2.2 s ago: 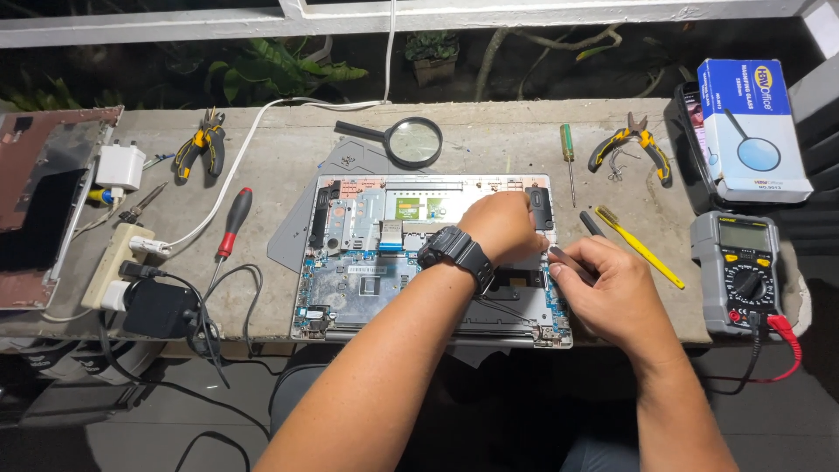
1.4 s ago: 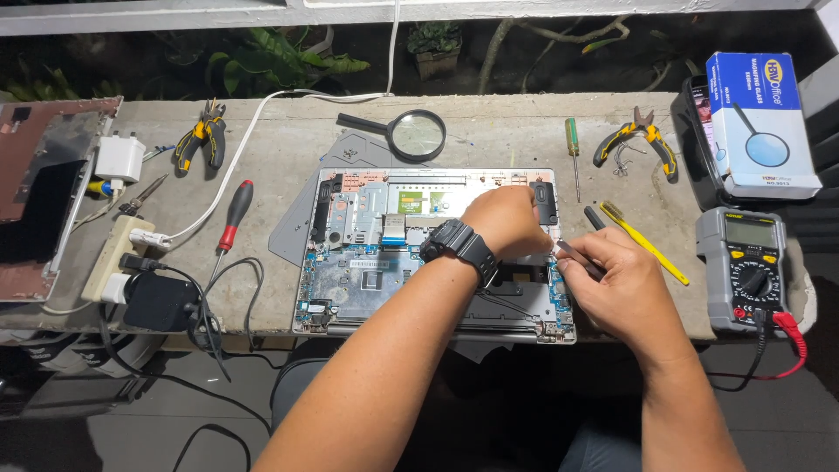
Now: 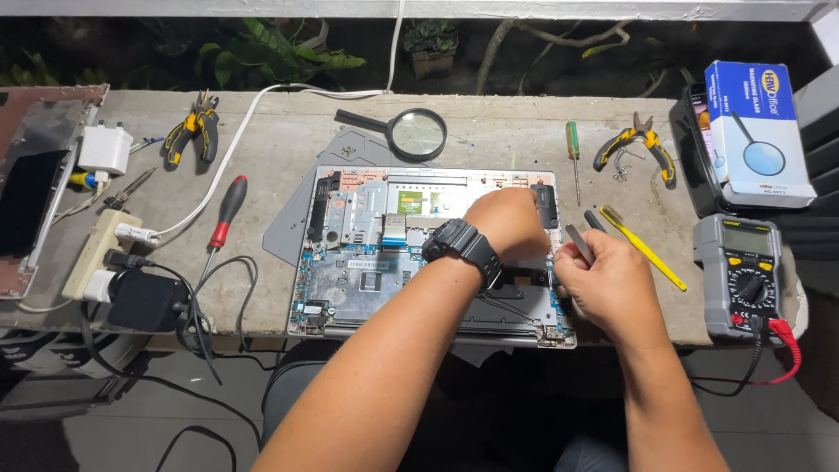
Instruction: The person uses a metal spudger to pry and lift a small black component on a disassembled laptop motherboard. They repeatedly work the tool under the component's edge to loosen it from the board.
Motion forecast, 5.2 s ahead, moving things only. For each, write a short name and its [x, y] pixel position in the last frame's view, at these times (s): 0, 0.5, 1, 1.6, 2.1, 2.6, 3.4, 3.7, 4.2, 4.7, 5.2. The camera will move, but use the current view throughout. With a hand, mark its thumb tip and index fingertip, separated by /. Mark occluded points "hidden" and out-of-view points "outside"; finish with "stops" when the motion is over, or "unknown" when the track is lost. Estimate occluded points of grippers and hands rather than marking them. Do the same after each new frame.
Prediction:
metal tweezers-style pry tool: [579, 245] [579, 255] [582, 258] [614, 224] [614, 238] [611, 249] stops
left hand: [532, 228]/[529, 228] [535, 231]/[527, 224] [543, 239]/[527, 215] [538, 242]/[532, 227] [533, 228]/[530, 221] [531, 234]/[528, 218] [538, 239]/[529, 228] [542, 244]/[530, 237] stops
right hand: [560, 265]/[561, 266] [567, 261]/[563, 258] [571, 264]/[560, 255] [606, 237]/[588, 231] [589, 238]/[600, 228] [582, 246]/[594, 239] stops

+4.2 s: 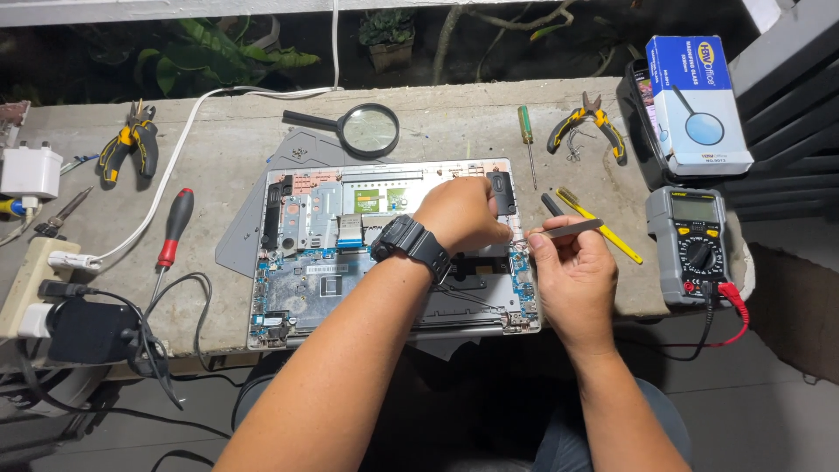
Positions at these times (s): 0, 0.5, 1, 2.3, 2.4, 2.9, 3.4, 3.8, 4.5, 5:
left hand: [498, 231]/[491, 224] [496, 231]/[489, 224] [500, 231]/[490, 224] [488, 211]/[487, 213] [482, 218]/[482, 216] [485, 233]/[483, 230] [491, 236]/[489, 233] [486, 247]/[517, 223] stops
right hand: [535, 231]/[546, 221] [535, 230]/[543, 221] [537, 232]/[545, 225] [542, 230]/[551, 221] [545, 231]/[553, 223] [546, 233]/[553, 225] [549, 230]/[555, 223] [548, 228]/[556, 221] [536, 247]/[534, 235] [539, 225]/[536, 230]

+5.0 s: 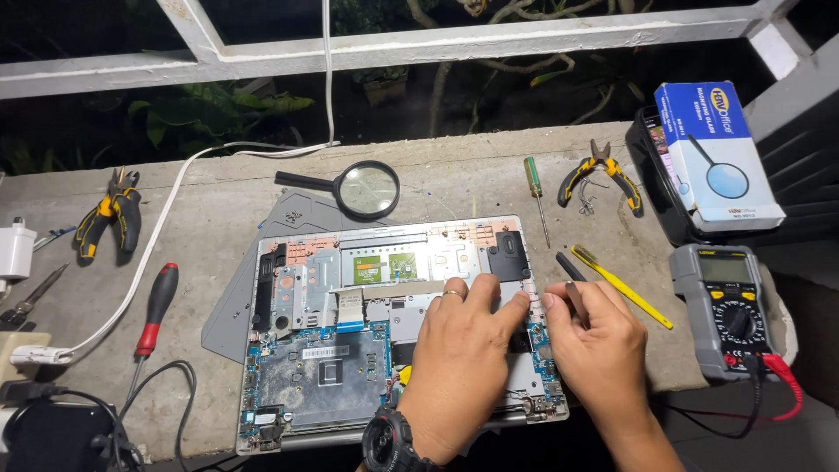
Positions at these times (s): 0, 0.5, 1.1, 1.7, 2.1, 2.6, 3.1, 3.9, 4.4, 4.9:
metal tweezers-style pry tool: [575, 302] [572, 292] [566, 308] [556, 319] [554, 324] [591, 322] [560, 327] [554, 332] [552, 329] [556, 319]
left hand: [501, 327]/[524, 299] [494, 334]/[528, 299] [498, 344]/[543, 302] [508, 344]/[539, 305] [504, 328]/[524, 316] [487, 332]/[520, 312] [487, 337]/[520, 313] [491, 334]/[517, 316] [518, 317]/[516, 292] [525, 319]/[516, 290]
right hand: [553, 297]/[550, 302] [553, 293]/[560, 310] [564, 311]/[552, 307] [552, 327]/[544, 316] [537, 324]/[534, 327] [568, 324]/[553, 316] [547, 326]/[543, 316] [542, 330]/[529, 318] [542, 326]/[533, 317] [544, 326]/[539, 317]

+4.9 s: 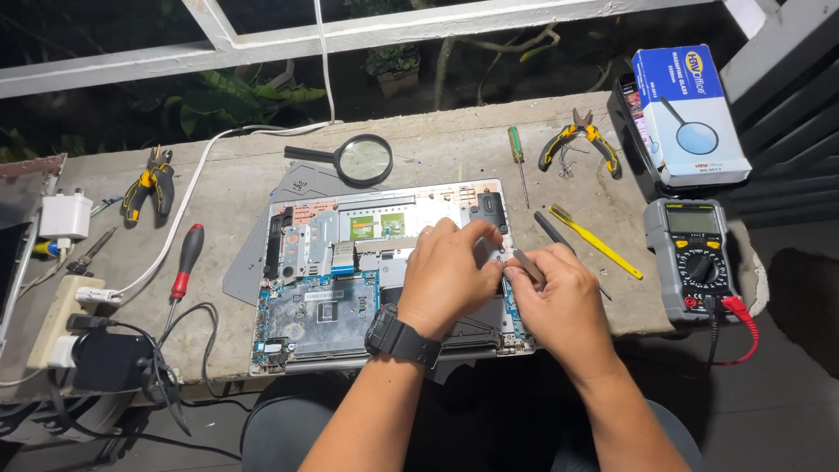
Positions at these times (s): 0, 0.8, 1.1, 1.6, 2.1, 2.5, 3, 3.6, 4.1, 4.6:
metal tweezers-style pry tool: [528, 266] [575, 247] [569, 240] [552, 248] [550, 250] [547, 250] [552, 253] [558, 251] [553, 258] [542, 266]
left hand: [495, 261]/[490, 239] [493, 260]/[491, 240] [495, 261]/[495, 241] [498, 260]/[497, 239] [500, 261]/[497, 241] [499, 260]/[498, 240] [501, 260]/[498, 241] [500, 263]/[490, 258] stops
right hand: [517, 272]/[513, 265] [594, 229]/[554, 234] [539, 257]/[543, 243] [528, 261]/[529, 250] [525, 262]/[525, 251] [523, 263]/[523, 254] [523, 263]/[527, 256] [527, 255]/[533, 251] [525, 261]/[530, 256] [515, 266]/[523, 260]

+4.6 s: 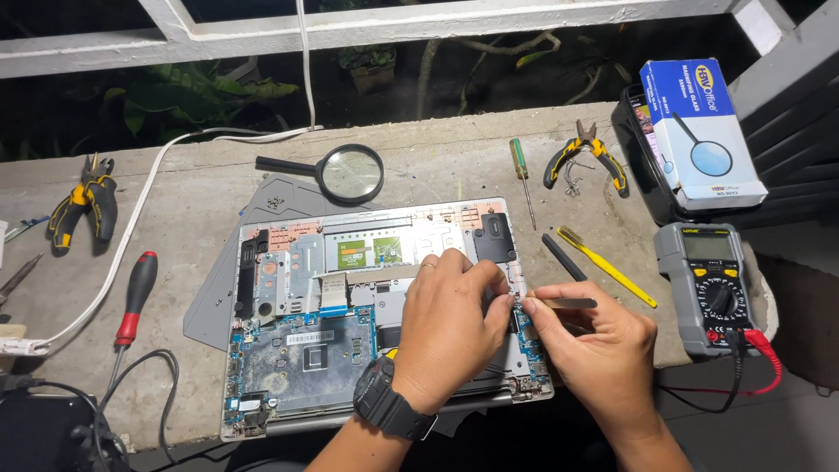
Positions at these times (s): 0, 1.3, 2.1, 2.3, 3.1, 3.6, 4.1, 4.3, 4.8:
metal tweezers-style pry tool: [561, 303] [561, 314] [559, 285] [556, 283] stops
left hand: [509, 297]/[496, 295] [497, 328]/[499, 331] [471, 342]/[517, 307] [473, 344]/[516, 307] [483, 333]/[508, 311] [479, 332]/[509, 305] stops

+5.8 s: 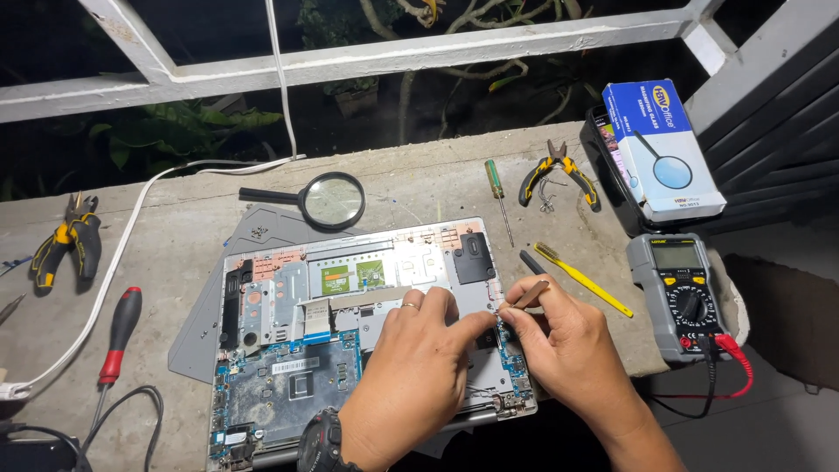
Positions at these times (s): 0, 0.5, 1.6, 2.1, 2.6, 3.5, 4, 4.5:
metal tweezers-style pry tool: [527, 298] [530, 297] [522, 295] [532, 297] [526, 296] [535, 297] [529, 296] [560, 287]
left hand: [459, 349]/[491, 322] [466, 345]/[490, 314] [469, 343]/[491, 314] [461, 339]/[471, 317] [466, 336]/[470, 321] [463, 337]/[472, 314] [464, 338]/[472, 316] [518, 347]/[476, 375]
right hand: [509, 312]/[511, 304] [509, 310]/[513, 304] [507, 310]/[508, 305] [509, 313]/[514, 307] [506, 312]/[509, 308] [509, 313]/[515, 306] [505, 310]/[512, 309] [546, 304]/[535, 298]

